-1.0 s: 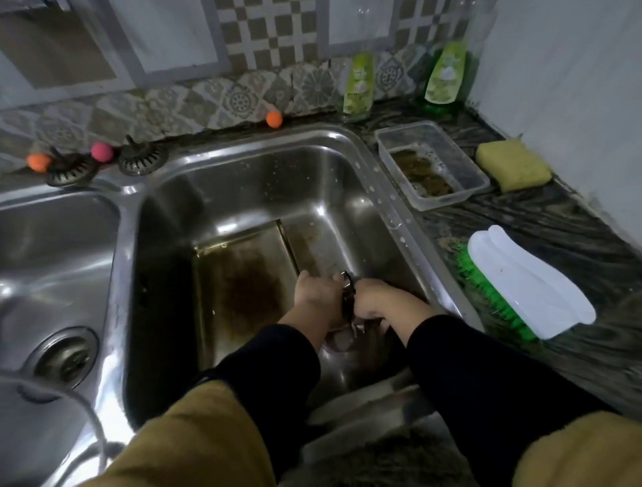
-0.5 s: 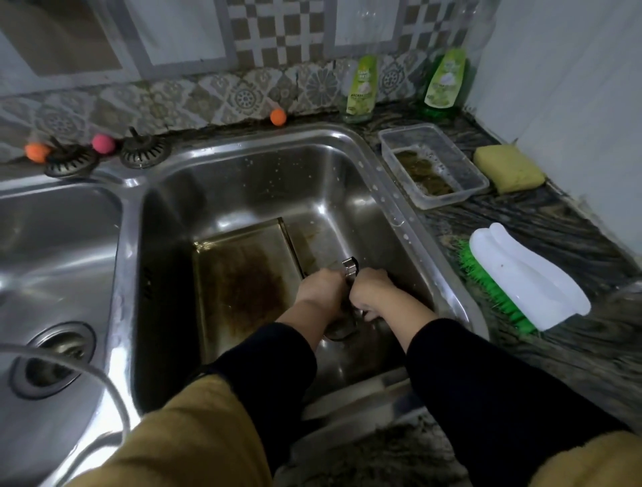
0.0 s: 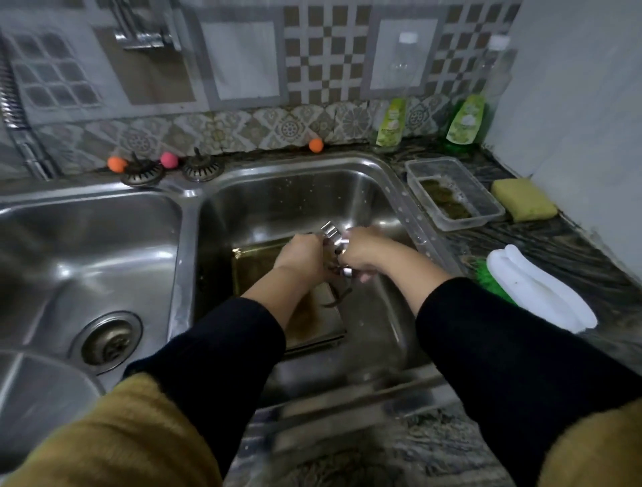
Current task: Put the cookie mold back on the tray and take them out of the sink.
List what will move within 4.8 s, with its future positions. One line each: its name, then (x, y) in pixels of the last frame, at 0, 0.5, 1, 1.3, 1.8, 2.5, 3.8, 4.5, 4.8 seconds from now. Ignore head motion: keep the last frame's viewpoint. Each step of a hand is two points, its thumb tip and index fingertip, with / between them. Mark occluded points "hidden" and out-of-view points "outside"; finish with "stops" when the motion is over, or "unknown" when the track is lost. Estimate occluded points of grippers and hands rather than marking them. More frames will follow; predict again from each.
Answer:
stained metal baking tray: (286, 296) (286, 296) (286, 296) (289, 291) (284, 233) outside (247, 167) (39, 465) outside
bunch of metal cookie molds: (336, 256) (284, 300) (284, 301) (287, 300) (288, 255) (291, 93) (253, 217) (52, 478) outside
left hand: (342, 277)/(329, 254) (276, 310)/(262, 272) (286, 288)/(238, 294) (290, 283)/(244, 268) (287, 240)/(250, 219) (296, 60)/outside (258, 191)/(199, 132) (2, 475)/outside outside
right hand: (345, 260)/(344, 242) (292, 289)/(299, 273) (290, 279)/(320, 260) (297, 284)/(327, 255) (299, 237)/(312, 196) (319, 52)/outside (282, 191)/(333, 89) (71, 445)/(113, 328) outside

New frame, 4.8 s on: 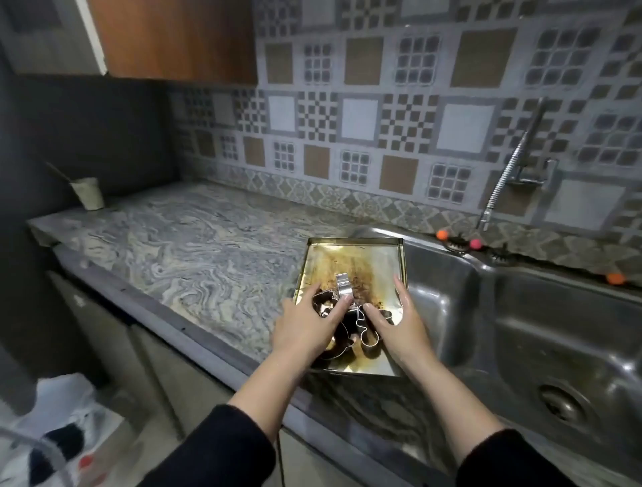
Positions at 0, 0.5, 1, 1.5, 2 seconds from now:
stained metal baking tray: (353, 302) (218, 261) (245, 216) (305, 209) (313, 217)
bunch of metal cookie molds: (345, 317) (213, 274) (240, 223) (301, 214) (313, 219)
left hand: (353, 294)/(321, 278) (214, 252)/(201, 246) (241, 205)/(232, 205) (301, 197)/(297, 201) (312, 200)/(307, 208)
right hand: (363, 302)/(393, 271) (226, 260)/(257, 238) (251, 215)/(285, 202) (312, 206)/(340, 207) (323, 213)/(350, 216)

